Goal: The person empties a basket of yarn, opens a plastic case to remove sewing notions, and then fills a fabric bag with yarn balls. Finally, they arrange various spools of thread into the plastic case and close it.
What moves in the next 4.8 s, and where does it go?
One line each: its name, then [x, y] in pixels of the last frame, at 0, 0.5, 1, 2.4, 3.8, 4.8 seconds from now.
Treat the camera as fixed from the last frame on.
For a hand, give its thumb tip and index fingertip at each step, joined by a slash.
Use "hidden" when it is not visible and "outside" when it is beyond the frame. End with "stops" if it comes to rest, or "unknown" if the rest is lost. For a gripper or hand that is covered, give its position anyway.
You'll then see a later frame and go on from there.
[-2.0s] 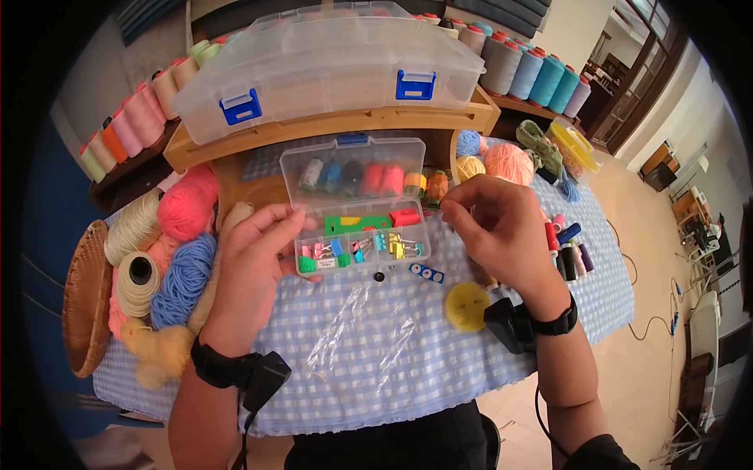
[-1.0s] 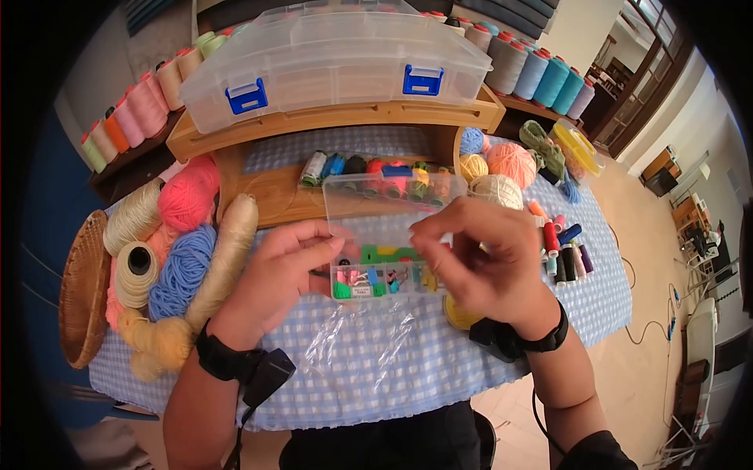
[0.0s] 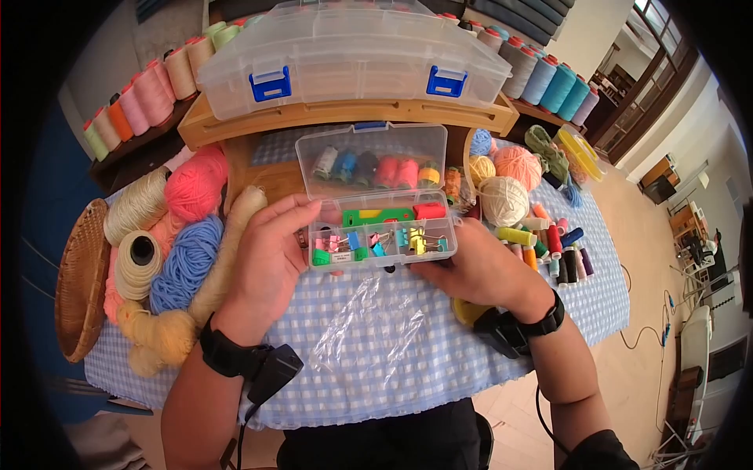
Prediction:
small clear compartment box with blue latch: [380, 228] [398, 260] [406, 255] [394, 241] [400, 247] [374, 234]
small black button: [389, 269] [359, 264] [356, 257] [334, 242] [342, 245] hidden
left hand: [306, 200]/[329, 204] [349, 237]/[363, 236] [347, 236]/[363, 233] [317, 210]/[343, 209] [336, 223]/[356, 222] [328, 219]/[342, 204]
right hand: [419, 268]/[405, 242] [433, 248]/[432, 240] [451, 211]/[452, 207] [442, 222]/[443, 216] [488, 173]/[459, 189] [447, 259]/[453, 251]

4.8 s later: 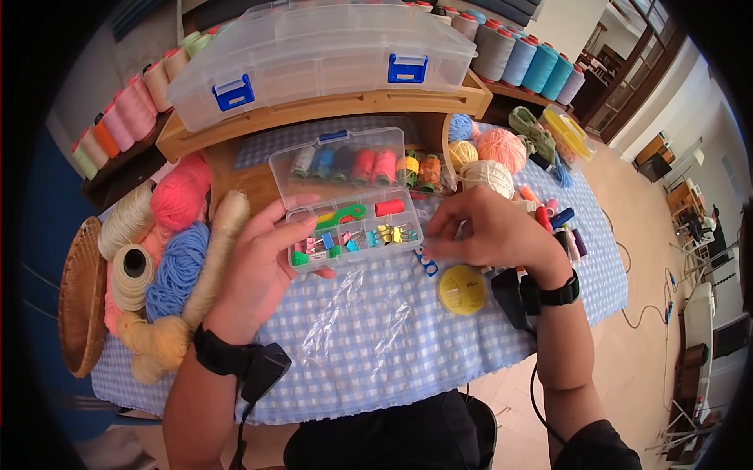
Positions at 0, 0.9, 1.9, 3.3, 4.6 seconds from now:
small clear compartment box with blue latch: [353, 228] [359, 236] [371, 262] [369, 238] [368, 249]
small black button: hidden hidden [328, 248] [313, 234] hidden
blue card of white buttons: [426, 261] [422, 202] [375, 247] [370, 227] [368, 236]
left hand: [306, 217]/[320, 200] [318, 224]/[329, 208] [341, 248]/[359, 224] [271, 187]/[338, 194] [336, 245]/[345, 223]
right hand: [429, 248]/[435, 239] [434, 195]/[430, 191] [397, 255]/[393, 249] [439, 165]/[398, 185] [390, 239]/[387, 219]

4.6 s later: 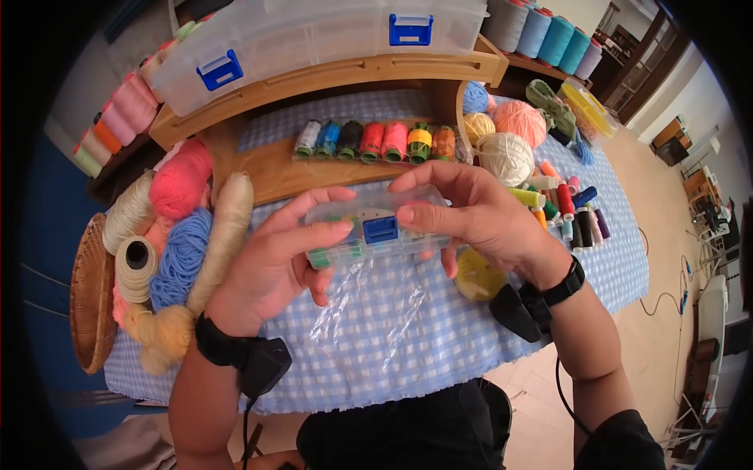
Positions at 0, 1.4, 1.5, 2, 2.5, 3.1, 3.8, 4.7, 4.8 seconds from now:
small clear compartment box with blue latch: [376, 228] [377, 232] [377, 232] [381, 219] [363, 194] [365, 203] [355, 212] [366, 199] [361, 194]
left hand: [340, 224]/[352, 201] [355, 238]/[352, 203] [354, 238]/[353, 201] [349, 234]/[351, 198] [331, 223]/[339, 188] [314, 203]/[336, 189] [294, 181]/[342, 193] [307, 197]/[337, 194] [304, 194]/[333, 184]
right hand: [399, 217]/[397, 196] [387, 287]/[386, 194] [387, 284]/[390, 195] [394, 265]/[396, 185] [409, 208]/[405, 166] [428, 180]/[401, 165] [422, 191]/[397, 177] [425, 167]/[424, 211] [425, 165]/[420, 207]

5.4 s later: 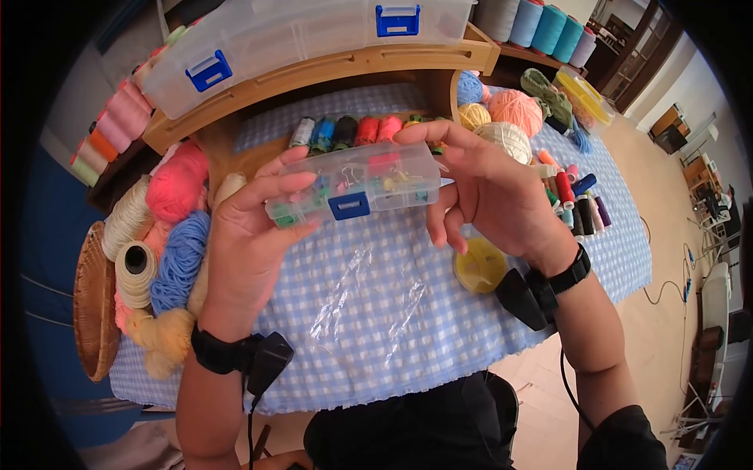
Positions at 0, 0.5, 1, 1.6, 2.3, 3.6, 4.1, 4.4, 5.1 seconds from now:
small clear compartment box with blue latch: [354, 184] [354, 180] [386, 158] [415, 132] [392, 229] [453, 146] [446, 152] [439, 163] [434, 178]
blue card of white buttons: hidden [349, 168] [381, 149] [410, 124] hidden hidden hidden hidden hidden
large clear plastic case with two blue latches: [301, 34] [301, 34] [301, 34] [301, 34] [301, 34] [301, 34] [301, 34] [318, 34] [317, 29]
left hand: [313, 229]/[310, 171] [299, 224]/[286, 128] [317, 209]/[315, 156] [355, 304]/[334, 273] [273, 310]/[275, 301] [234, 189]/[207, 105] [244, 36]/[239, 25] [239, 41]/[237, 44] outside
right hand: [440, 159]/[405, 138] [425, 184]/[404, 129] [458, 141]/[430, 122] [488, 126]/[460, 110] [438, 195]/[418, 179] [510, 122]/[471, 116] [499, 125]/[464, 121] [486, 131]/[454, 125] [476, 138]/[448, 129]

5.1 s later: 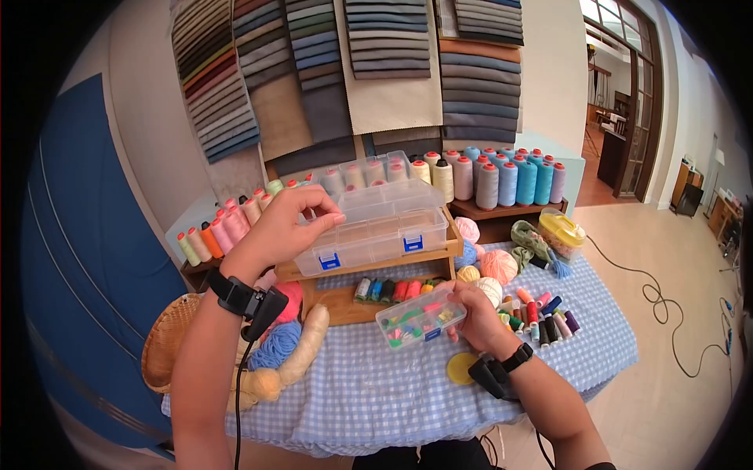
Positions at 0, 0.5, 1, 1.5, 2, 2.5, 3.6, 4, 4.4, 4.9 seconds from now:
small clear compartment box with blue latch: [421, 318] [430, 308] [389, 214] [345, 220] [339, 222] stops
large clear plastic case with two blue latches: [371, 228] [371, 227] [369, 221] [359, 220] [354, 224] [374, 223] [350, 224] [351, 223] [354, 224] [363, 228]
round yellow needle case: [462, 368] [462, 368] [462, 368] [462, 368] [462, 368] [462, 368] [409, 232] [394, 204] [397, 210] [396, 212]
left hand: [338, 220]/[333, 219] [323, 187]/[320, 189] [320, 164]/[314, 170] [278, 156]/[277, 160] [276, 177]/[274, 177] [327, 235]/[321, 233] [280, 216]/[269, 213] [283, 223]/[272, 220] [283, 220]/[274, 216] [296, 224]/[289, 220]
right hand: [450, 295]/[437, 291] [467, 271]/[444, 272] [425, 185]/[419, 189] [369, 230]/[386, 216] [351, 234]/[345, 226] [456, 346]/[445, 327] [419, 253]/[400, 221] [395, 221]/[383, 195] [408, 217]/[397, 200] [447, 219]/[453, 215]

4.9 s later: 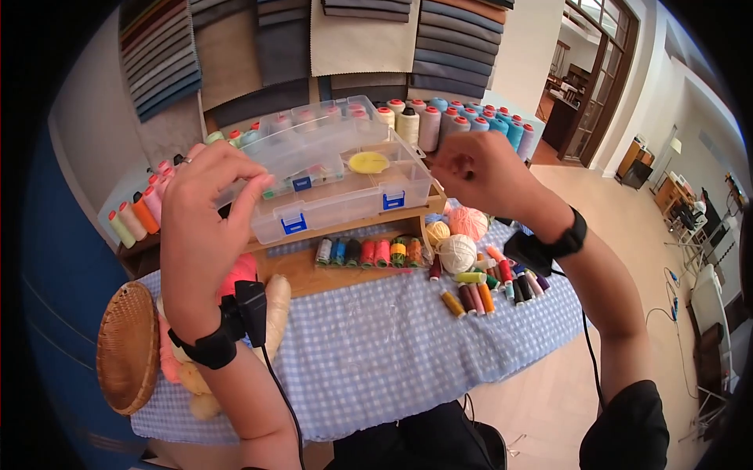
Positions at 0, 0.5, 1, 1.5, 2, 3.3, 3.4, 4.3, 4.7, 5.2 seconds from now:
large clear plastic case with two blue latches: [332, 182] [336, 187] [335, 187] [338, 193] [335, 210] [317, 204] [319, 206] [311, 209] [311, 204] [311, 202]
clear pack of colorful thread spools: [368, 253] [368, 253] [368, 253] [368, 253] [368, 253] [363, 265] [363, 273] [365, 171] [317, 178] [325, 189]
left hand: [262, 181]/[252, 176] [262, 185]/[253, 180] [259, 189]/[248, 182] [264, 186]/[253, 177] [261, 195]/[260, 192] [223, 191]/[218, 189] [227, 190]/[222, 188] [182, 176]/[175, 174] [183, 170]/[176, 170] [201, 171]/[191, 170]
right hand: [441, 174]/[446, 170] [500, 266]/[500, 255] [462, 265]/[473, 243] [469, 321]/[439, 293] [455, 457]/outside [388, 281]/[380, 243] [391, 288]/[384, 250] [429, 174]/[401, 144] [353, 178]/[339, 151] [382, 167]/[374, 153]

